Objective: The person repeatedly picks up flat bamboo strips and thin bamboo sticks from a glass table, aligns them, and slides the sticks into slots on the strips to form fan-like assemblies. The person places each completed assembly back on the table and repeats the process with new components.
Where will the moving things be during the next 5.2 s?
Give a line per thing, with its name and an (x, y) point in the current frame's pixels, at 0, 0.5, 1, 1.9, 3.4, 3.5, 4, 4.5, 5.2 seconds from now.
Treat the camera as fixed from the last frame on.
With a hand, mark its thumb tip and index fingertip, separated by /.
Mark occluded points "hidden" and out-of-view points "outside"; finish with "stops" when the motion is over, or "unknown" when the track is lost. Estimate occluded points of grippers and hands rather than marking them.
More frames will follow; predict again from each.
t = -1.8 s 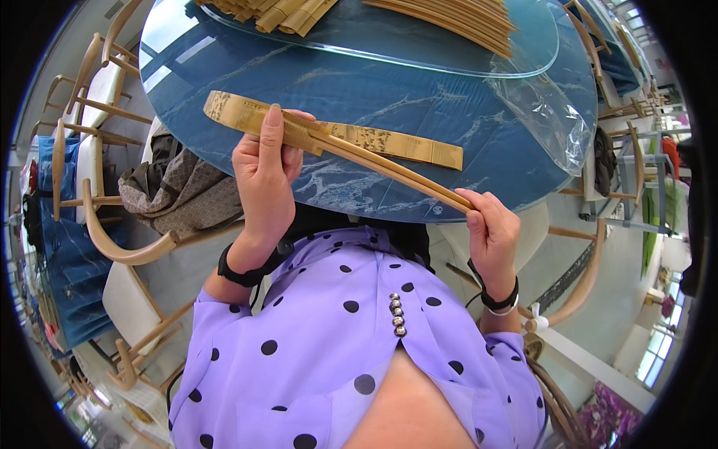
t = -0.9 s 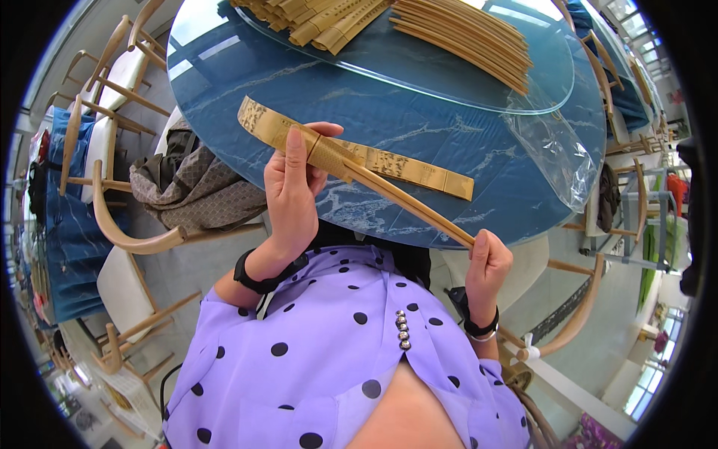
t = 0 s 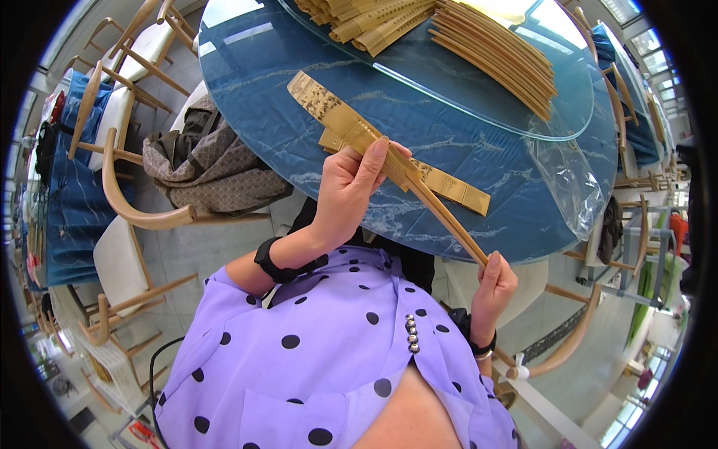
gold printed paper sleeve: (348, 125) (353, 133) (356, 134) (366, 134) (385, 152) (387, 156) (392, 158) (403, 170) (407, 175)
pair of bamboo chopsticks: (435, 207) (445, 217) (442, 216) (442, 213) (465, 239) (467, 244) (473, 249) (481, 258) (485, 265)
left hand: (379, 140)/(408, 157) (390, 158)/(413, 173) (394, 158)/(416, 175) (383, 144)/(405, 144) (374, 138)/(391, 136) (379, 143)/(395, 141) (364, 126)/(384, 121) (370, 137)/(393, 134) (364, 130)/(386, 122)

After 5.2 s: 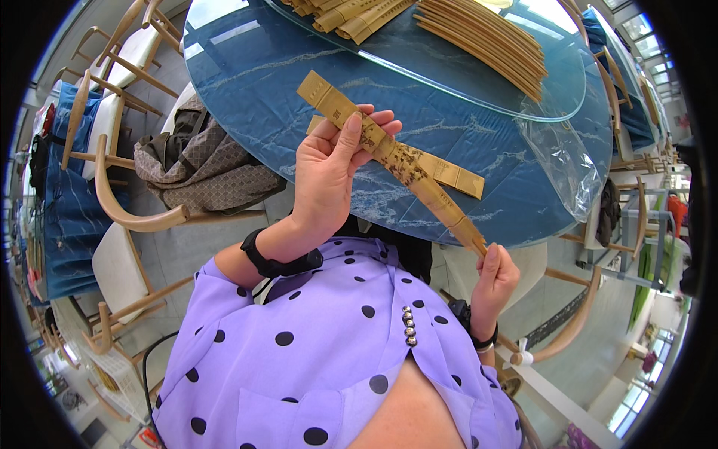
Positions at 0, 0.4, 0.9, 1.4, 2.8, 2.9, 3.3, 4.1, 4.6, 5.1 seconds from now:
gold printed paper sleeve: (397, 159) (403, 165) (401, 158) (394, 157) (368, 136) (364, 133) (370, 140) (368, 158) (371, 137) outside
left hand: (350, 116)/(373, 107) (356, 117)/(378, 110) (351, 109)/(372, 106) (345, 109)/(365, 106) (353, 85)/(379, 85) (350, 82)/(377, 82) (360, 90)/(385, 92) (371, 115)/(390, 114) (376, 114)/(397, 105) outside
right hand: (492, 244)/(482, 266) (495, 244)/(483, 264) (493, 239)/(478, 256) (486, 243)/(476, 257) (401, 250)/(415, 244) (404, 248)/(419, 236) (394, 254)/(408, 242) (372, 259)/(387, 252) (369, 252)/(388, 232) (417, 224)/(436, 214)

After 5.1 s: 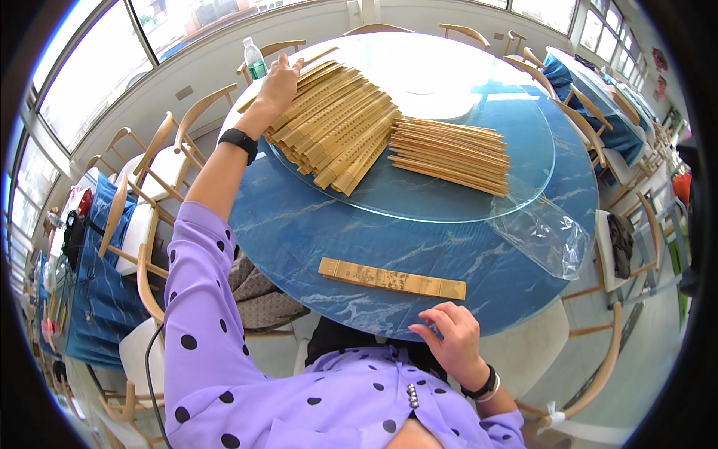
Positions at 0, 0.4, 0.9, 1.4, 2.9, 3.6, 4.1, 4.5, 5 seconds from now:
gold printed paper sleeve: (289, 72) (303, 84) hidden hidden hidden hidden hidden hidden hidden
gold printed paper sleeve: (393, 281) (393, 281) (393, 281) (393, 281) (402, 279) (386, 289) (376, 298) (377, 299) (380, 291)
pair of bamboo chopsticks: hidden hidden hidden (441, 181) (486, 292) (463, 288) (457, 294) (451, 301) (455, 286)
left hand: (297, 74)/(301, 59) (323, 89)/(320, 73) (364, 213)/(367, 179) (370, 301)/(372, 276) (395, 288)/(397, 266) (426, 330)/(437, 283) (427, 337)/(434, 303) (427, 341)/(436, 308) (432, 315)/(440, 291)
right hand: (412, 329)/(425, 319) (441, 309)/(453, 302) (456, 185)/(461, 175) (451, 185)/(458, 182) (477, 303)/(482, 303) (449, 311)/(442, 313) (441, 325)/(434, 325) (431, 325)/(433, 328) (442, 305)/(443, 309)

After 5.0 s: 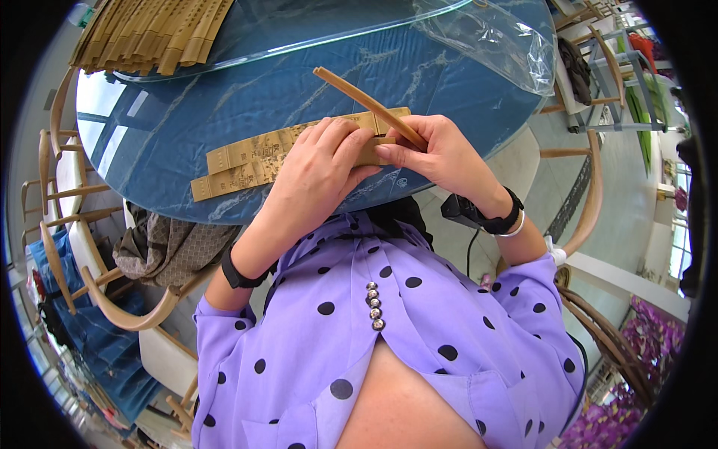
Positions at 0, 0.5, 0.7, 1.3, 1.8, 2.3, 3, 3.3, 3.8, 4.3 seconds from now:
gold printed paper sleeve: (286, 166) (276, 150) (282, 154) (289, 155) (291, 153) (286, 153) (277, 146) (276, 147) (273, 147) (263, 143)
pair of bamboo chopsticks: (389, 119) (410, 103) (404, 116) (404, 121) (387, 134) (398, 130) (447, 142) (469, 155) (461, 161) (440, 162)
left hand: (372, 170)/(370, 132) (350, 159)/(344, 113) (366, 169)/(361, 121) (371, 192)/(377, 144) (372, 177)/(373, 131) (368, 180)/(372, 142) (362, 172)/(364, 129) (358, 170)/(360, 127) (359, 171)/(359, 130) (359, 157)/(338, 115)
right hand: (381, 152)/(385, 154) (401, 124)/(416, 124) (389, 134)/(384, 128) (386, 174)/(382, 179) (381, 161)/(376, 160) (381, 173)/(376, 170) (440, 162)/(458, 134) (451, 167)/(477, 136) (443, 174)/(472, 154) (424, 173)/(451, 164)

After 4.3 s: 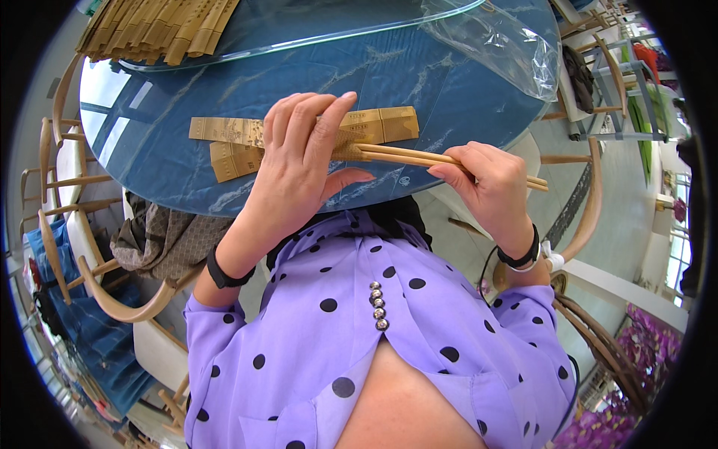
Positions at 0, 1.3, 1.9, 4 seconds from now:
gold printed paper sleeve: (269, 135) (167, 140) (196, 123) (206, 123)
pair of bamboo chopsticks: (443, 162) (333, 159) (353, 167) (362, 174)
left hand: (363, 154)/(345, 110) (201, 139)/(251, 132) (243, 127)/(291, 126) (243, 140)/(285, 135)
right hand: (428, 172)/(454, 165) (395, 194)/(398, 160) (416, 220)/(429, 208) (409, 215)/(418, 204)

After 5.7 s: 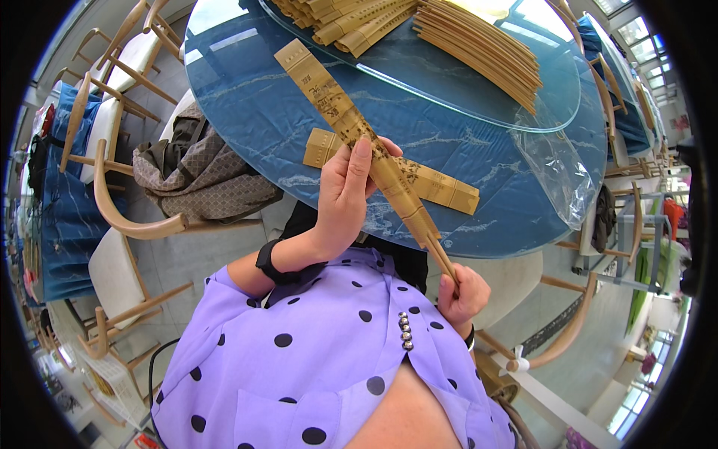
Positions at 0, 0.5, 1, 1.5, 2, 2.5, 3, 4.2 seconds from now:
gold printed paper sleeve: (360, 140) (369, 147) (376, 158) (374, 164) (377, 170) (380, 180) (380, 186) (376, 179)
pair of bamboo chopsticks: (439, 254) (445, 261) (449, 268) (451, 272) (452, 275) hidden hidden hidden
left hand: (364, 143)/(392, 158) (369, 145)/(395, 157) (371, 147)/(396, 159) (364, 140)/(389, 154) (354, 133)/(383, 154) (343, 125)/(376, 145) (340, 129)/(382, 151) (337, 117)/(369, 141)
right hand: (439, 270)/(449, 266) (439, 270)/(448, 266) (439, 270)/(448, 265) (438, 270)/(449, 265) (438, 270)/(449, 264) (438, 276)/(455, 253) (442, 286)/(463, 249) (413, 278)/(437, 236)

